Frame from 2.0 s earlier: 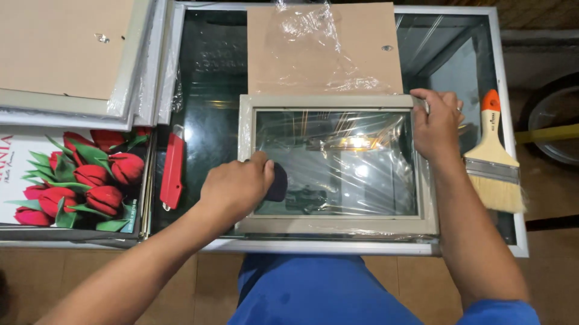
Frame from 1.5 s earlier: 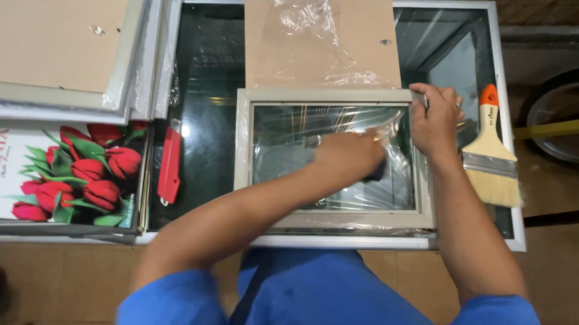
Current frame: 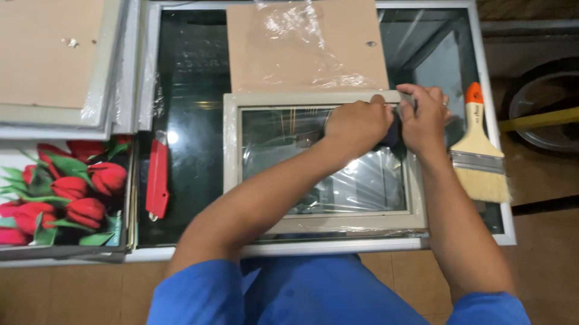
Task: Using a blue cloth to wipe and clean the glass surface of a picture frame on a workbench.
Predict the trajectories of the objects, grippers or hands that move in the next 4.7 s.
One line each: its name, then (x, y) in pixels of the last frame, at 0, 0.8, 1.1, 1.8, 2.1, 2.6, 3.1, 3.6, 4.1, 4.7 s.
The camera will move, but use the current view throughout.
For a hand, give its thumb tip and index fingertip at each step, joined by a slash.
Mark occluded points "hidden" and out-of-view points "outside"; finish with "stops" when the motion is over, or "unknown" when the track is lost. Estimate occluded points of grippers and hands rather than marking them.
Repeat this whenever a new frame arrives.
dark blue cloth: (391, 132) (396, 120) (405, 120) (399, 149) (385, 143) (261, 112) (265, 200) (247, 110) (397, 118) (260, 181)
left hand: (389, 106)/(371, 114) (393, 94)/(377, 100) (403, 95)/(387, 97) (399, 146)/(392, 136) (285, 97)/(287, 91) (234, 87)/(230, 93) (236, 86)/(232, 93) (237, 90)/(232, 93) stops
right hand: (402, 104)/(397, 90) (409, 106)/(398, 89) (415, 105)/(401, 91) (405, 135)/(391, 113) (385, 153)/(384, 126) (261, 126)/(260, 111) (268, 219)/(263, 207) (251, 128)/(252, 124) (396, 131)/(393, 116) (268, 197)/(244, 173)

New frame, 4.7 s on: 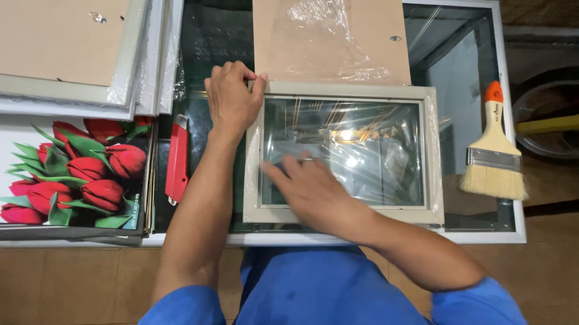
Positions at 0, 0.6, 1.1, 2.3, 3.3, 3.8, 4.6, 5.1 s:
dark blue cloth: (281, 169) (320, 160) (409, 147) (271, 166) (419, 171) (279, 184) (348, 154) (272, 135)
right hand: (288, 185)/(266, 160) (322, 180)/(325, 152) (403, 161)/(425, 142) (288, 180)/(276, 172) (435, 184)/(413, 163) (300, 201)/(272, 166) (352, 170)/(349, 140) (283, 152)/(282, 118)

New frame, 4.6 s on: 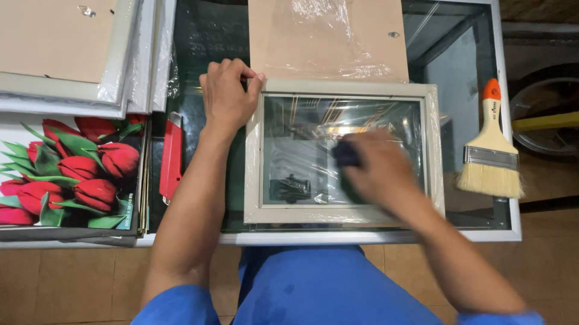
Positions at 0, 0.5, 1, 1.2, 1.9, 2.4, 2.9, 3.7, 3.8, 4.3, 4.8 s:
dark blue cloth: (346, 154) (270, 136) (334, 116) (273, 111) (273, 106) (366, 181) (276, 146) (285, 120) (338, 117) (281, 113) (391, 111)
right hand: (350, 170)/(347, 140) (281, 152)/(280, 118) (335, 132)/(343, 108) (281, 127)/(287, 102) (281, 119)/(277, 92) (381, 199)/(361, 174) (286, 161)/(281, 128) (297, 134)/(292, 103) (343, 135)/(343, 110) (286, 127)/(289, 103) (390, 122)/(401, 101)

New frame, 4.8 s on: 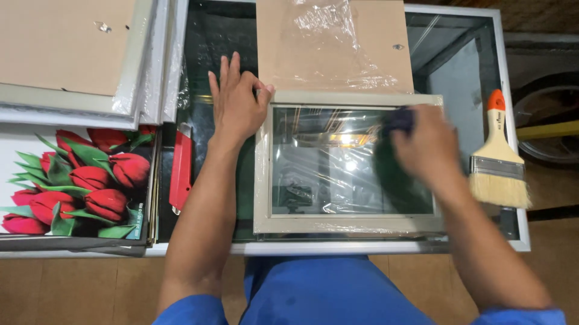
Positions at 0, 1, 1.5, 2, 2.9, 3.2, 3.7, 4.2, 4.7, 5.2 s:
dark blue cloth: (400, 122) (371, 183) (395, 159) (286, 135) (400, 118) (421, 181) (277, 181) (408, 183) (343, 168) (286, 145)
right hand: (399, 133)/(409, 112) (385, 204)/(370, 171) (395, 173)/(398, 145) (291, 151)/(291, 120) (399, 132)/(404, 114) (436, 190)/(414, 170) (296, 198)/(272, 191) (424, 199)/(397, 179) (362, 182)/(336, 161) (302, 157)/(281, 136)

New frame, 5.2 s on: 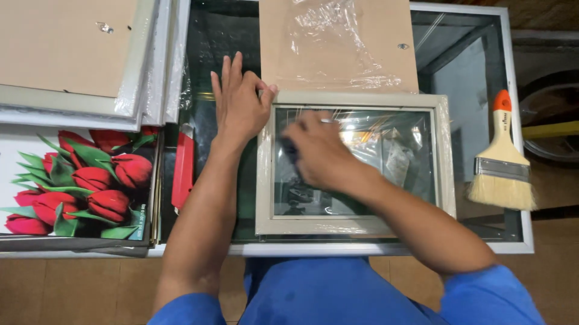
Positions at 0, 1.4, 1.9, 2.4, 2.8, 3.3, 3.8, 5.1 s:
dark blue cloth: (289, 146) (343, 129) (408, 136) (276, 125) (411, 130) (301, 129) (313, 135) (402, 158)
right hand: (306, 158)/(285, 137) (345, 143)/(349, 118) (411, 147)/(417, 122) (282, 141)/(282, 116) (410, 140)/(421, 118) (315, 142)/(303, 116) (325, 149)/(314, 122) (408, 176)/(398, 149)

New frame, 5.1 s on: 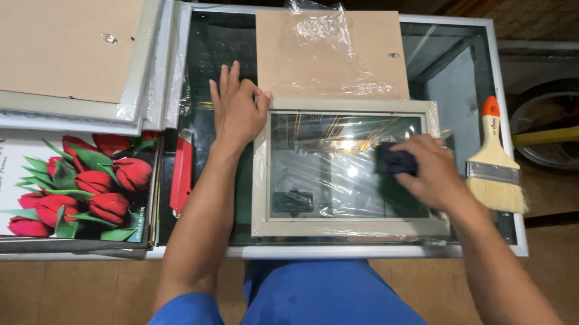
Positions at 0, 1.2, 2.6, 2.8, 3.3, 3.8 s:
dark blue cloth: (396, 161) (275, 201) (307, 131) (264, 131) (415, 132) (280, 146)
left hand: (268, 96)/(257, 101) (265, 94)/(255, 100) (262, 95)/(253, 101) (264, 96)/(254, 102) (282, 105)/(280, 98) (291, 112)/(286, 105)
right hand: (402, 178)/(393, 152) (287, 221)/(273, 195) (316, 146)/(319, 121) (269, 144)/(269, 122) (419, 146)/(416, 124) (291, 159)/(275, 131)

